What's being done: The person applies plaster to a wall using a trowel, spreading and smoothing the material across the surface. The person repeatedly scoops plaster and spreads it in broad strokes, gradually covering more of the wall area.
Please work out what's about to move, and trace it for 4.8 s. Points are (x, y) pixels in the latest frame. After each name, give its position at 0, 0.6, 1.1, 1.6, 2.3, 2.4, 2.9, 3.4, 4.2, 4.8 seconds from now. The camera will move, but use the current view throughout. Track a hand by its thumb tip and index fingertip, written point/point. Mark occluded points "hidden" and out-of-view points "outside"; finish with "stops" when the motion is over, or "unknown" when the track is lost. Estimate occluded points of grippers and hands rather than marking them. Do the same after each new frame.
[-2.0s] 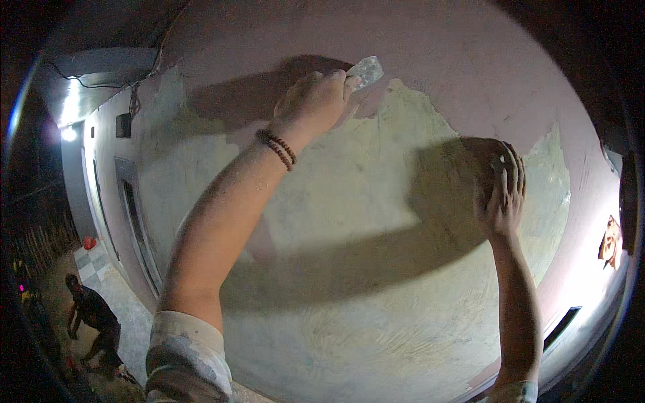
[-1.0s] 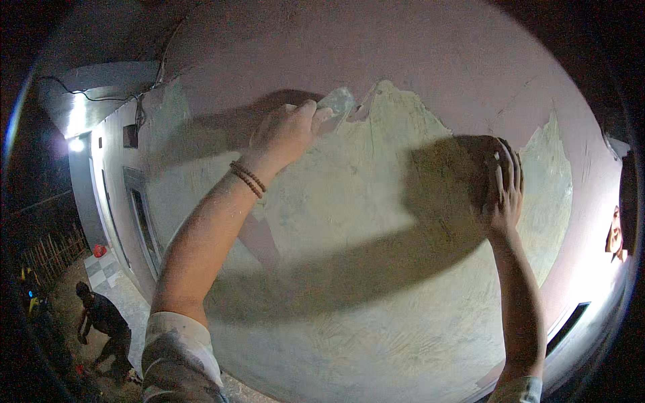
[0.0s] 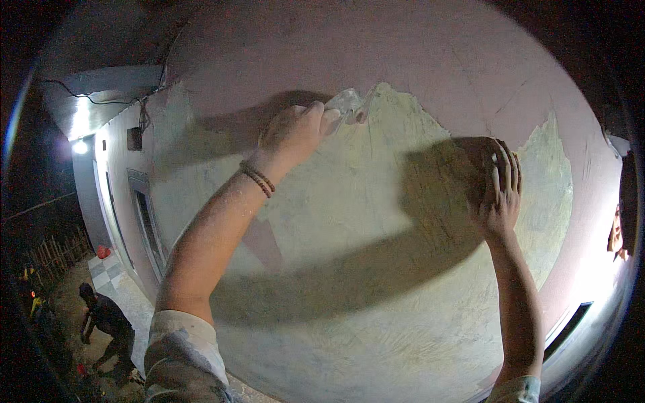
metal putty knife: (336, 106) (325, 101) (332, 124) (332, 114) (343, 117) (336, 96) (345, 93) (348, 121) (350, 93) (350, 85)
left hand: (330, 114)/(314, 115) (325, 114)/(308, 120) (326, 131)/(311, 139) (331, 132)/(315, 139) (338, 118)/(323, 123) (336, 106)/(322, 112) (343, 103)/(328, 109) (340, 123)/(325, 129) (348, 106)/(329, 113) (347, 95)/(329, 101)

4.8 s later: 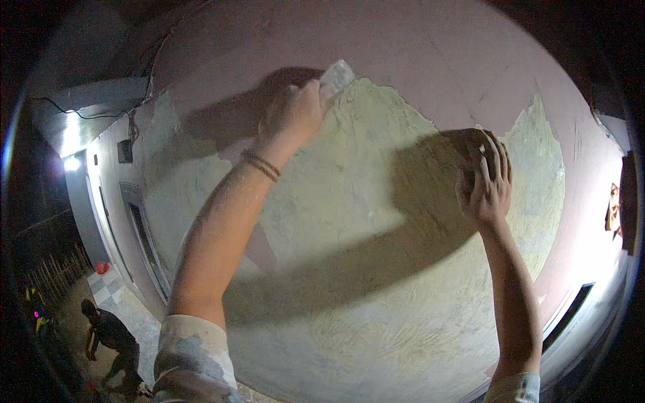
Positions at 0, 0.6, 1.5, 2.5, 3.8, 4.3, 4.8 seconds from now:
metal putty knife: (331, 83) (323, 89) (287, 137) (312, 89) (290, 172) (365, 165) (334, 145)
left hand: (329, 92)/(312, 100) (318, 95)/(302, 101) (282, 146)/(265, 151) (310, 95)/(292, 96) (296, 185)/(290, 185) (321, 142)/(314, 139) (299, 125)/(304, 113)
right hand: (468, 171)/(475, 139) (468, 170)/(477, 140) (482, 174)/(480, 147) (481, 178)/(483, 152) (470, 193)/(478, 161) (385, 201)/(383, 175) (346, 176)/(353, 159)

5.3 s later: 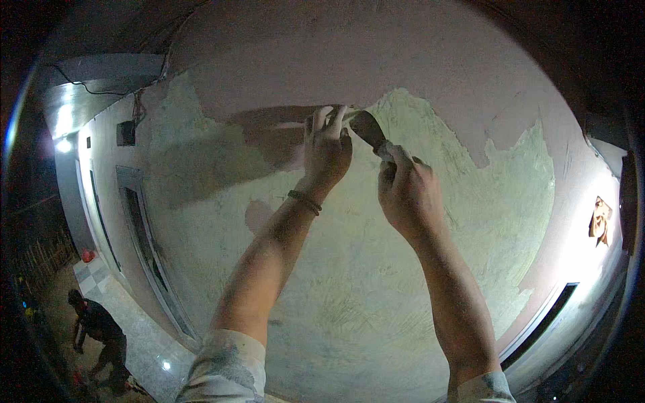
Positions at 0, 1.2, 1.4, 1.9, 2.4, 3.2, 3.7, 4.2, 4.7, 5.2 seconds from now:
metal putty knife: (378, 142) (389, 127) (387, 131) (411, 139) (413, 134) (491, 232) (490, 204) (493, 204) (489, 187) (486, 182)
left hand: (340, 132)/(341, 107) (335, 147)/(320, 116) (335, 147)/(316, 117) (334, 148)/(314, 116) (332, 149)/(314, 117) (419, 143)/(414, 101) (416, 142)/(414, 103) (413, 140)/(412, 102) (411, 141)/(409, 103) (411, 145)/(405, 105)
right hand: (387, 166)/(390, 153) (401, 147)/(402, 139) (399, 150)/(400, 138) (425, 159)/(425, 150) (421, 150)/(423, 149) (495, 259)/(500, 236) (497, 235)/(501, 219) (497, 229)/(499, 208) (497, 216)/(497, 199) (492, 212)/(493, 195)

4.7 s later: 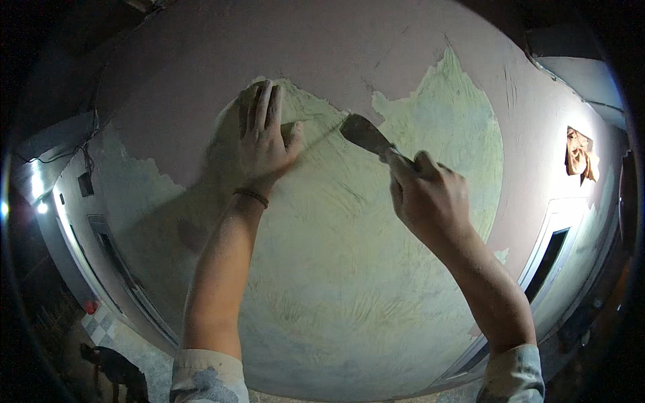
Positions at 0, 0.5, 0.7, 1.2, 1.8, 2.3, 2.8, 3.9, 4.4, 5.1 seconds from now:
metal putty knife: (381, 146) (377, 141) (365, 134) (368, 134) (358, 126) (353, 123) (351, 122) (318, 97) (333, 107) (326, 104)
left hand: (293, 124)/(276, 87) (293, 127)/(273, 91) (292, 127)/(272, 91) (294, 128)/(272, 92) (297, 128)/(271, 93) (294, 128)/(271, 92) (290, 128)/(271, 93) (291, 127)/(269, 93) (289, 129)/(265, 95) (289, 131)/(262, 96)
right hand: (403, 178)/(397, 157) (396, 173)/(391, 154) (387, 164)/(381, 145) (387, 157)/(391, 155) (381, 155)/(379, 143) (374, 147)/(381, 149) (366, 138)/(371, 139) (344, 121)/(342, 109) (346, 120)/(345, 111) (340, 117)/(336, 103)

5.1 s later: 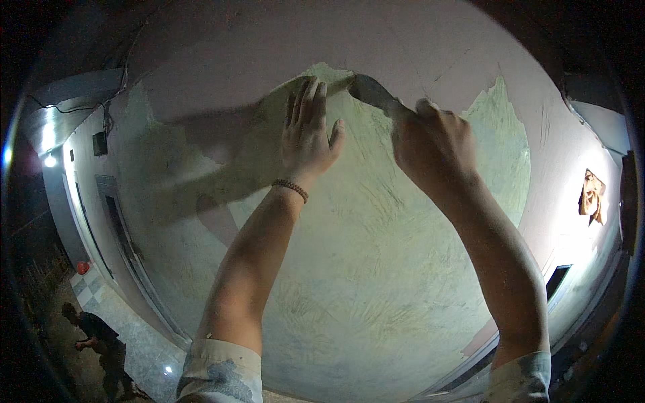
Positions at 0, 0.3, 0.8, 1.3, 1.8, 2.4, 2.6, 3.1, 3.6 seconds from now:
metal putty knife: (387, 102) (387, 104) (367, 90) (421, 356) (439, 360) (498, 116) (500, 109) (493, 116) (497, 114)
right hand: (399, 117)/(396, 103) (401, 120)/(401, 109) (387, 120)/(389, 106) (425, 365)/(426, 359) (436, 370)/(440, 368) (500, 130)/(495, 138) (504, 114)/(496, 125) (493, 130)/(489, 138) (502, 127)/(496, 139)

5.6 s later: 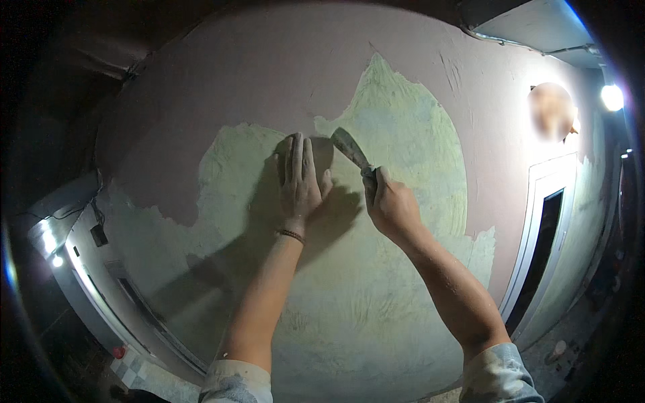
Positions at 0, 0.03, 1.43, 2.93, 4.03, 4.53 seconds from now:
metal putty knife: (361, 161) (361, 164) (334, 157) (324, 148) (315, 146) (304, 140)
left hand: (325, 170)/(304, 137) (325, 170)/(304, 137) (318, 183)/(293, 150) (321, 184)/(295, 149) (320, 185)/(290, 149) (319, 184)/(288, 148)
right hand: (371, 172)/(381, 178) (370, 176)/(380, 181) (363, 183)/(351, 165) (350, 171)/(340, 156) (334, 160)/(325, 146) (323, 149)/(315, 138)

